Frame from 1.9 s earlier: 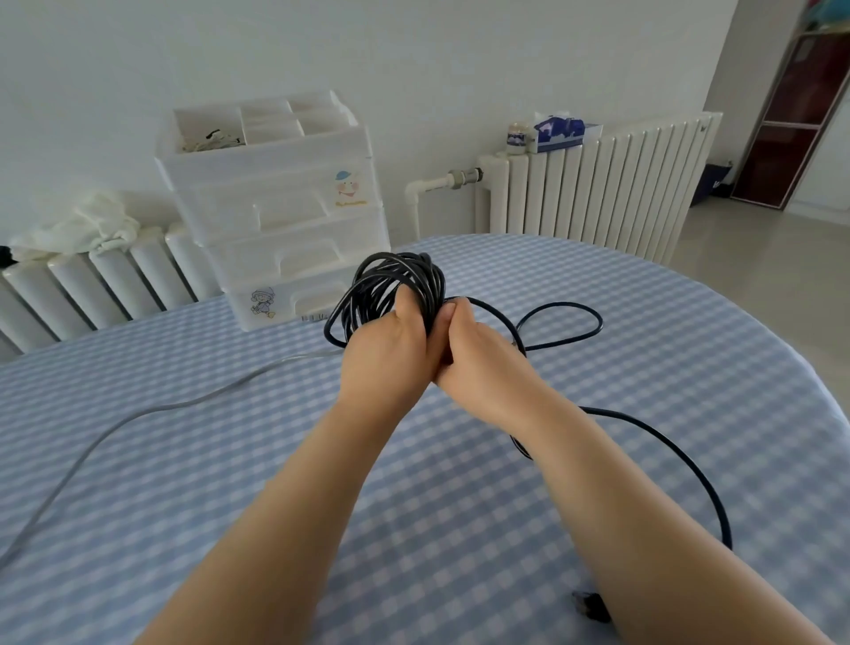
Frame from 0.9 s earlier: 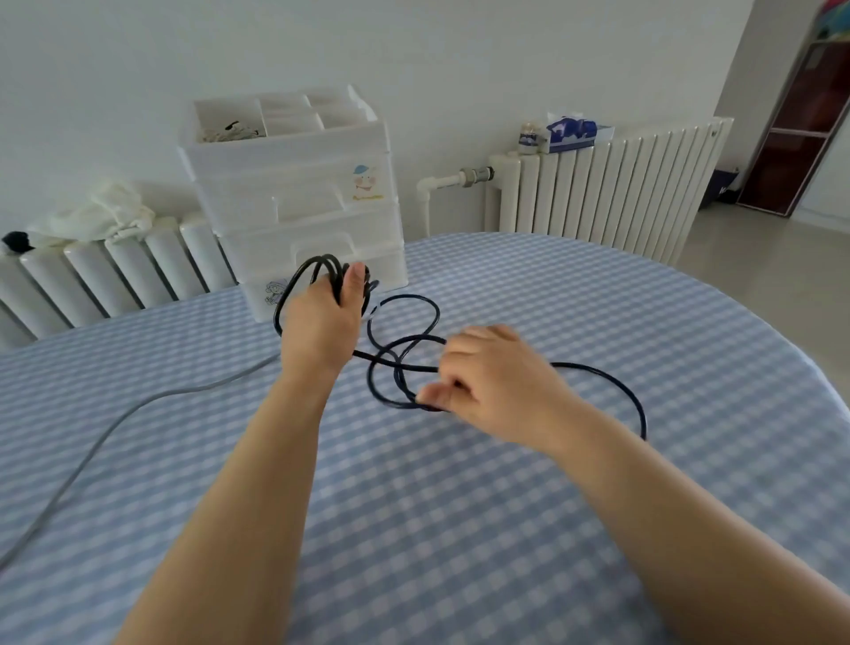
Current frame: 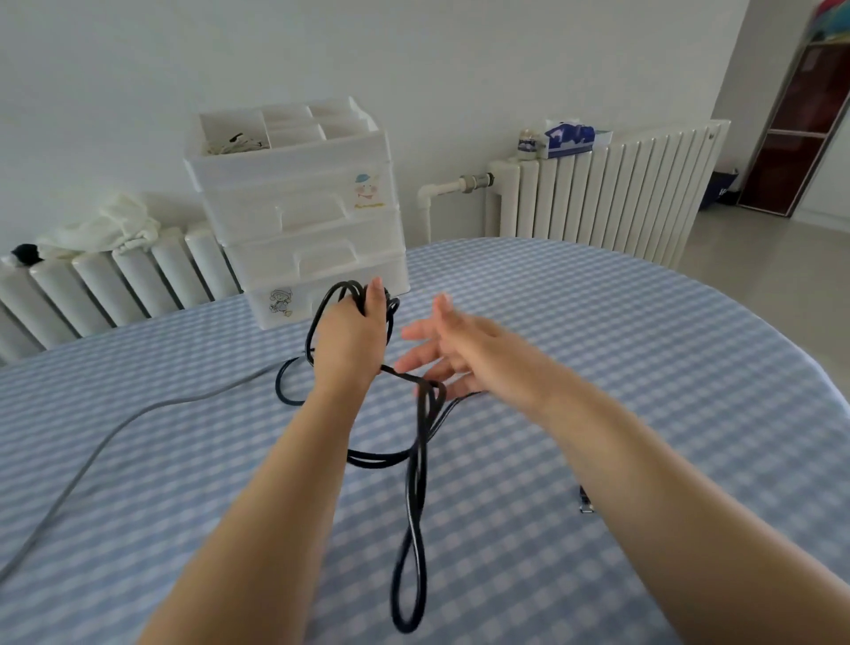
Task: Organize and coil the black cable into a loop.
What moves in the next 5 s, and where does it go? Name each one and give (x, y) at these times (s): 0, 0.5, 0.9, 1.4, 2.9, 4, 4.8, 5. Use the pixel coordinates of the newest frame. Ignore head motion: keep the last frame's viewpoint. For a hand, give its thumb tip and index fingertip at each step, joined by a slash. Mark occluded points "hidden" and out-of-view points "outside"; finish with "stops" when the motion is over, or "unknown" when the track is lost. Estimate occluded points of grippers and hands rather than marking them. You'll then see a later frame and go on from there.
black network cable: (359, 303) (418, 354) (439, 367) (460, 375) (480, 358) (431, 300) (386, 269) (375, 259)
left hand: (374, 276)/(376, 327) (410, 275)/(418, 332) (426, 282)/(443, 337) (483, 355)/(485, 361) (488, 311)/(477, 329) (386, 233)/(400, 271) (319, 220)/(343, 264) (328, 221)/(353, 266)
right hand: (417, 307)/(392, 326) (441, 326)/(448, 334) (451, 309)/(470, 311) (482, 300)/(472, 301) (504, 265)/(510, 302) (465, 358)/(447, 295) (434, 339)/(425, 359) (411, 352)/(398, 357)

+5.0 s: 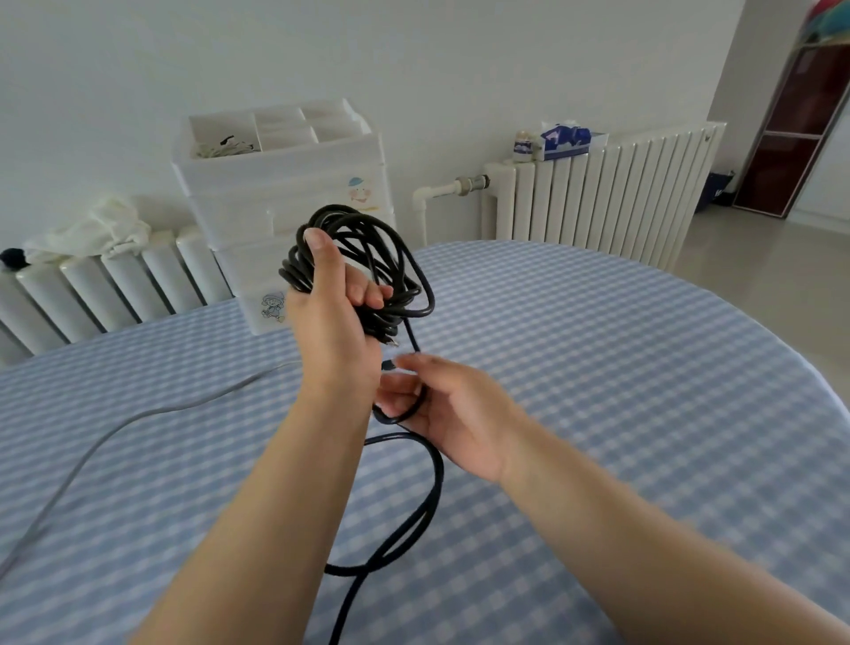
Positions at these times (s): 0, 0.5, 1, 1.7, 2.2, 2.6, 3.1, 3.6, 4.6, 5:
black network cable: (365, 266) (344, 267) (327, 260) (437, 323) (455, 343) (465, 364) (392, 340) (414, 345) (377, 282) (330, 275)
left hand: (316, 228)/(342, 275) (318, 236)/(349, 279) (364, 245)/(376, 291) (458, 318)/(446, 362) (472, 333)/(456, 394) (500, 413)/(481, 396) (403, 308)/(366, 342) (401, 276)/(398, 324) (341, 243)/(340, 284) (371, 255)/(370, 302)
right hand: (404, 362)/(390, 366) (432, 329)/(400, 350) (418, 363)/(405, 372) (472, 321)/(449, 334) (472, 345)/(467, 367) (486, 346)/(490, 351) (544, 307)/(536, 321) (460, 308)/(444, 296) (406, 353)/(402, 361) (395, 397)/(363, 407)

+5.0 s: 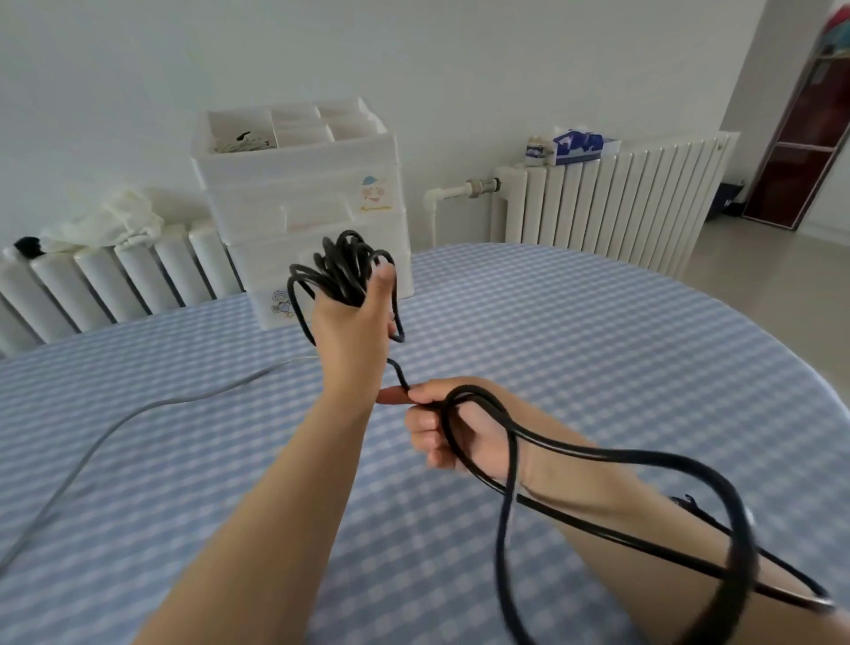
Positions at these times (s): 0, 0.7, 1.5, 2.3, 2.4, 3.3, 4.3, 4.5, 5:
black network cable: (345, 273) (436, 335) (443, 353) (466, 364) (476, 363) (465, 405) (409, 295) (401, 289) (398, 273)
left hand: (388, 253)/(384, 300) (469, 328)/(450, 372) (467, 354)/(437, 379) (469, 321)/(451, 334) (481, 323)/(462, 339) (486, 381)/(471, 388) (376, 260)/(361, 287) (364, 256)/(362, 287) (388, 262)/(403, 305)
right hand: (406, 396)/(373, 404) (485, 324)/(459, 337) (530, 328)/(520, 322) (469, 338)/(468, 348) (479, 330)/(485, 346) (478, 339)/(478, 330) (541, 353)/(511, 336) (461, 376)/(453, 370) (418, 427)/(391, 405)

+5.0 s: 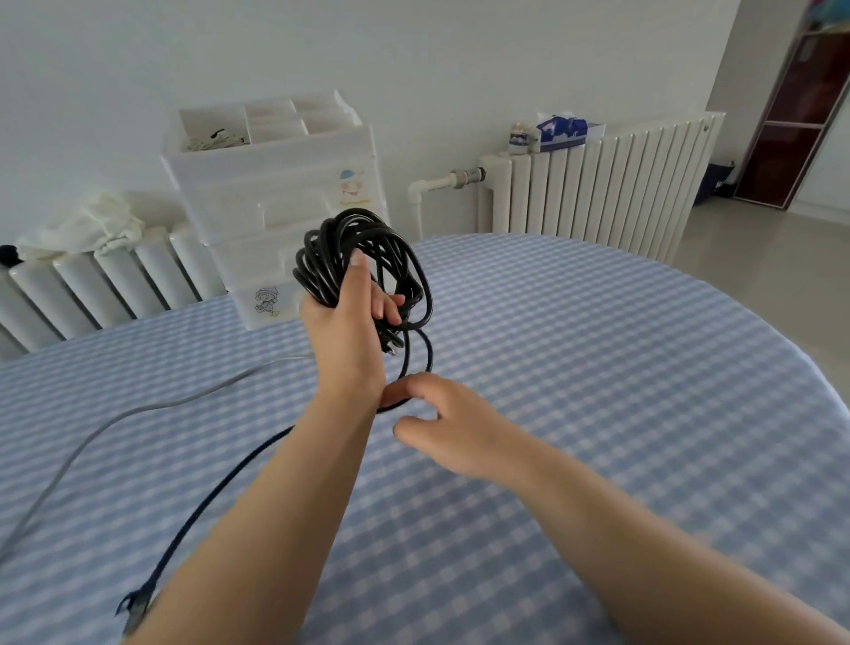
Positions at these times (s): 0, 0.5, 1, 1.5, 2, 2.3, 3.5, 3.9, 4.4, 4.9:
black network cable: (369, 266) (398, 273) (434, 312) (435, 362) (391, 279) (386, 268) (381, 284) (387, 284) (402, 287) (403, 293)
left hand: (359, 255)/(373, 298) (381, 245)/(382, 285) (419, 260)/(394, 287) (443, 320)/(406, 338) (355, 232)/(344, 266) (352, 234)/(357, 272) (426, 282)/(411, 306) (435, 291)/(428, 317) (457, 313)/(416, 308) (453, 299)/(415, 327)
right hand: (397, 420)/(369, 399) (428, 350)/(453, 300) (482, 317)/(493, 257) (496, 284)/(479, 334) (446, 366)/(439, 336) (427, 370)/(398, 374) (428, 365)/(407, 363) (437, 364)/(433, 349) (419, 394)/(388, 377) (401, 387)/(402, 410)

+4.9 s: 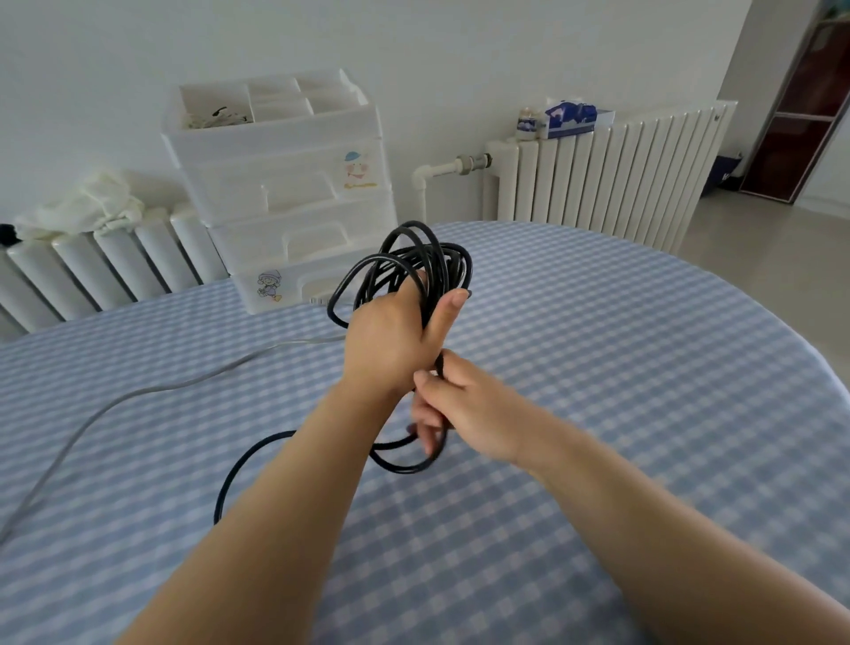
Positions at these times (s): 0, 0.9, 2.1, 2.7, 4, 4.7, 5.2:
black network cable: (412, 277) (432, 330) (434, 355) (432, 369) (418, 294) (395, 307) (433, 345)
left hand: (463, 284)/(423, 312) (459, 274)/(449, 315) (445, 346)/(425, 361) (449, 352)/(418, 363) (394, 246)/(386, 275) (388, 281)/(406, 315) (458, 300)/(450, 342)
right hand: (408, 373)/(408, 396) (477, 322)/(444, 390) (547, 259)/(517, 243) (476, 318)/(479, 322) (524, 301)/(506, 301) (434, 364)/(424, 354) (426, 358)/(437, 375)

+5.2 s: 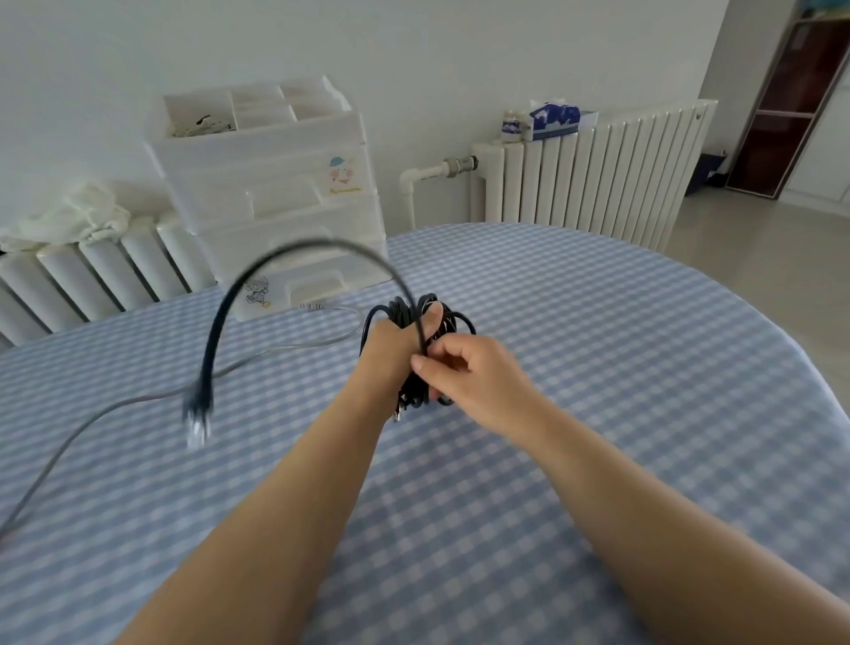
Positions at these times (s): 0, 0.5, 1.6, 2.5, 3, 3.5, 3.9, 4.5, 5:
black network cable: (418, 346) (448, 376) (416, 317) (440, 330) (447, 331) (454, 338) (462, 334) (412, 314) (372, 285)
left hand: (442, 301)/(435, 342) (449, 281)/(465, 370) (433, 321)/(428, 346) (436, 299)/(417, 311) (437, 305)/(421, 317) (447, 308)/(433, 321) (455, 294)/(455, 312) (399, 269)/(402, 288) (351, 254)/(339, 272)
right hand: (411, 359)/(422, 376) (440, 322)/(441, 330) (541, 276)/(525, 267) (466, 309)/(470, 264) (454, 298)/(455, 335) (467, 307)/(446, 311) (454, 323)/(453, 311) (496, 311)/(499, 330) (505, 292)/(495, 318)

